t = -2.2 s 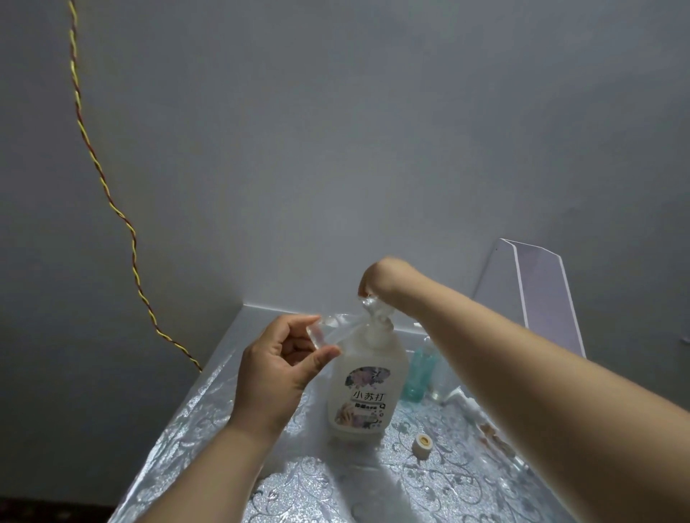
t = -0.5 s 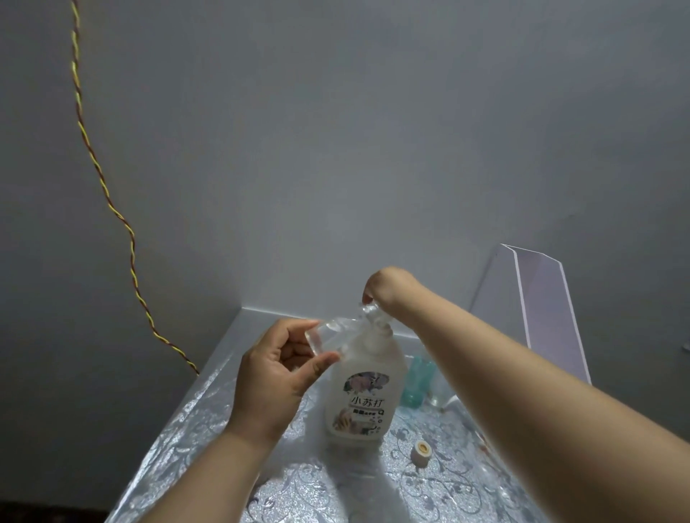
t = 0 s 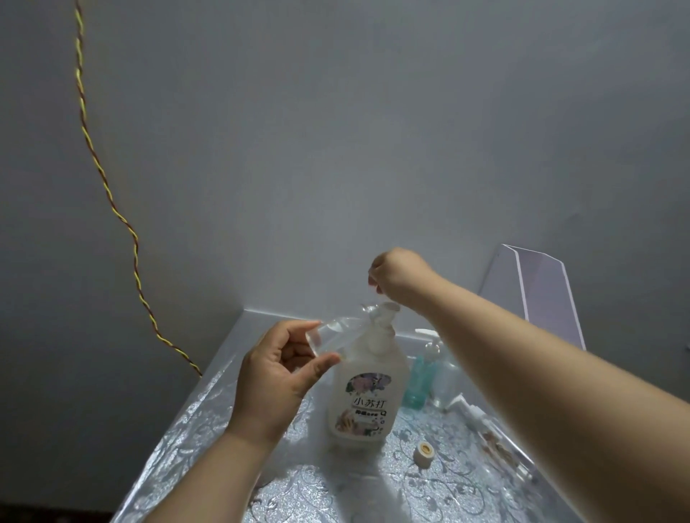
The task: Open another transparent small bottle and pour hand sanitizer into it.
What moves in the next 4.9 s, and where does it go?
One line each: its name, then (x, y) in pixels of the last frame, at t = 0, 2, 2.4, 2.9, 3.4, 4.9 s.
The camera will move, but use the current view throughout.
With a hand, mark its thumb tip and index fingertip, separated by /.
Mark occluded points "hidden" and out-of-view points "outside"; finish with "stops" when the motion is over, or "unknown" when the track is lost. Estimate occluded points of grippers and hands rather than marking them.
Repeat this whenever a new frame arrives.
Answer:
right hand: (384, 279)/(376, 281) (374, 296)/(369, 298) (373, 277)/(371, 287) (370, 307)/(373, 305) (371, 283)/(370, 289) unknown

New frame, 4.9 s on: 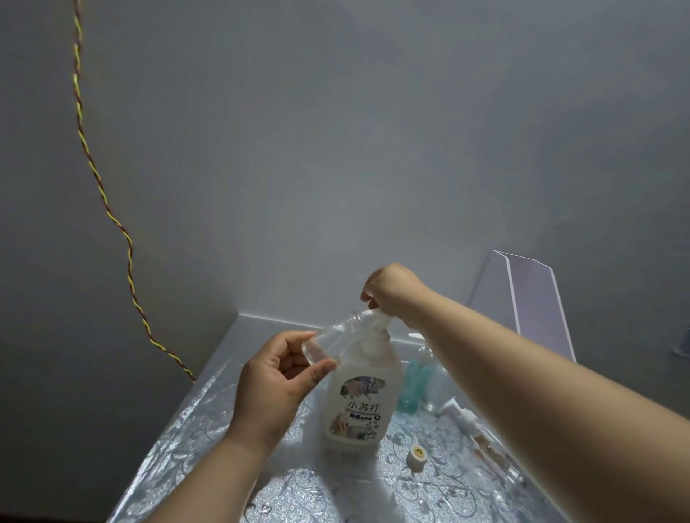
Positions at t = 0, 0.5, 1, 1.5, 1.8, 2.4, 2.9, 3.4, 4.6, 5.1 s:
left hand: (335, 370)/(322, 340) (331, 371)/(319, 345) (336, 371)/(322, 345) (334, 372)/(321, 344) (335, 370)/(322, 346) (334, 371)/(322, 345) (336, 373)/(324, 350) (334, 373)/(322, 350) (337, 372)/(325, 349) (321, 363)/(326, 349)

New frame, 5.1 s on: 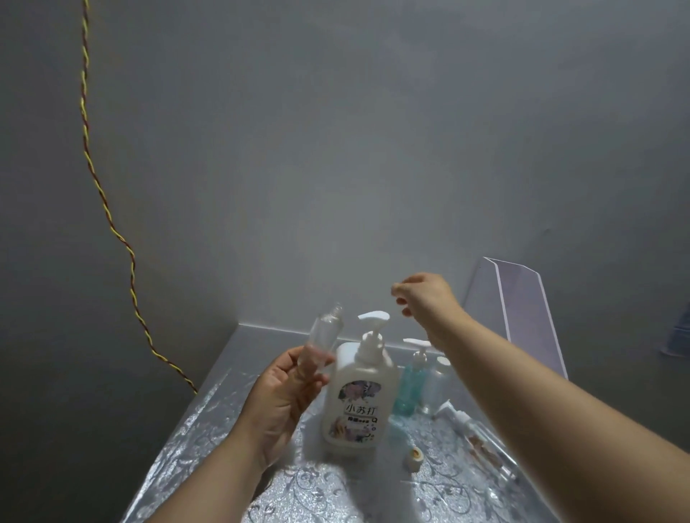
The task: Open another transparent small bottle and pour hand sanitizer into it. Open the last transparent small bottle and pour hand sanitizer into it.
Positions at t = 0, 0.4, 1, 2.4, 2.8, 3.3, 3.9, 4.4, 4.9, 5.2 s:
small frosted clear bottle: (321, 339) (331, 342) (429, 404) (436, 429) (439, 431) (434, 429) (472, 403) (450, 410) stops
small white cap with gold top: (414, 458) (414, 458) (434, 412) (439, 389) (448, 395) (439, 392) (463, 366) (448, 380) stops
small clear bottle with orange print: (489, 451) (489, 451) (489, 451) (489, 451) (489, 451) (489, 451) (489, 451) (489, 451) (479, 454) (458, 442)
small white pump cap: (454, 414) (454, 414) (454, 414) (454, 414) (454, 414) (454, 414) (454, 414) (454, 414) (450, 415) (454, 385)
left hand: (319, 368)/(324, 356) (313, 362)/(327, 355) (397, 431)/(398, 411) (423, 474)/(400, 429) (426, 477)/(402, 433) (429, 485)/(398, 433) (412, 444)/(393, 400) (411, 449)/(398, 417) (413, 447)/(398, 419) (417, 446)/(397, 416)
right hand: (393, 289)/(391, 299) (424, 427)/(418, 421) (430, 414)/(423, 405) (425, 388)/(428, 376) (417, 382)/(421, 371) (420, 385)/(414, 374) (442, 363)/(444, 357) (441, 367)/(442, 355) (480, 434)/(476, 425) (456, 421)/(468, 428)

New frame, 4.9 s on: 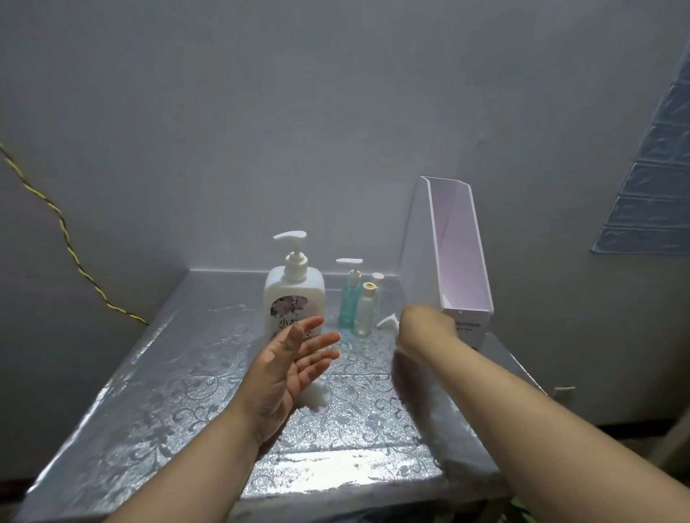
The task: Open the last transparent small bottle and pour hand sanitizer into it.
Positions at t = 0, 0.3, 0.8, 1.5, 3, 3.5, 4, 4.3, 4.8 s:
small clear bottle with orange print: (415, 350) (388, 342) (295, 353) (279, 372) (251, 350) (221, 315) (212, 263) (215, 250) (195, 232)
small white pump cap: (389, 322) (383, 294) (336, 304) (312, 313) (352, 325) (339, 358) stops
left hand: (308, 333)/(322, 324) (312, 332)/(320, 321) (339, 362)/(320, 326) (308, 365)/(306, 345) (271, 342)/(265, 321) (248, 309)/(241, 291) (262, 292)/(249, 263) (262, 291)/(248, 258) (253, 272)/(237, 248)
right hand: (407, 331)/(406, 325) (376, 320)/(385, 323) (304, 316)/(328, 319) (311, 320)/(322, 324) (338, 327)/(352, 328) (328, 335)/(352, 334) (309, 232)/(313, 227) (284, 214)/(285, 218) (285, 225)/(288, 232)

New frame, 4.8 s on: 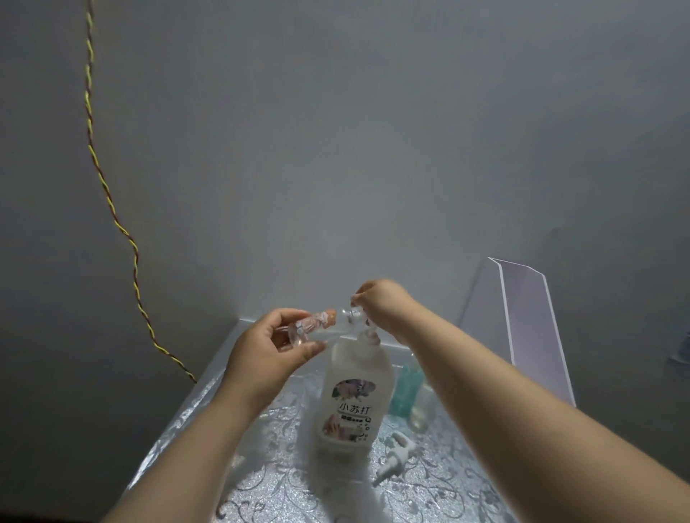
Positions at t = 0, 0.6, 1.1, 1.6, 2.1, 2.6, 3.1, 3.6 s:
left hand: (326, 348)/(312, 319) (322, 348)/(308, 313) (318, 359)/(308, 330) (325, 357)/(309, 329) (322, 354)/(310, 329) (317, 362)/(309, 336) stops
right hand: (357, 297)/(355, 302) (350, 291)/(346, 304) (345, 294)/(343, 313) (343, 301)/(345, 317) (342, 295)/(344, 307) (354, 302)/(349, 309) (345, 316)/(350, 303) (349, 289)/(349, 299)

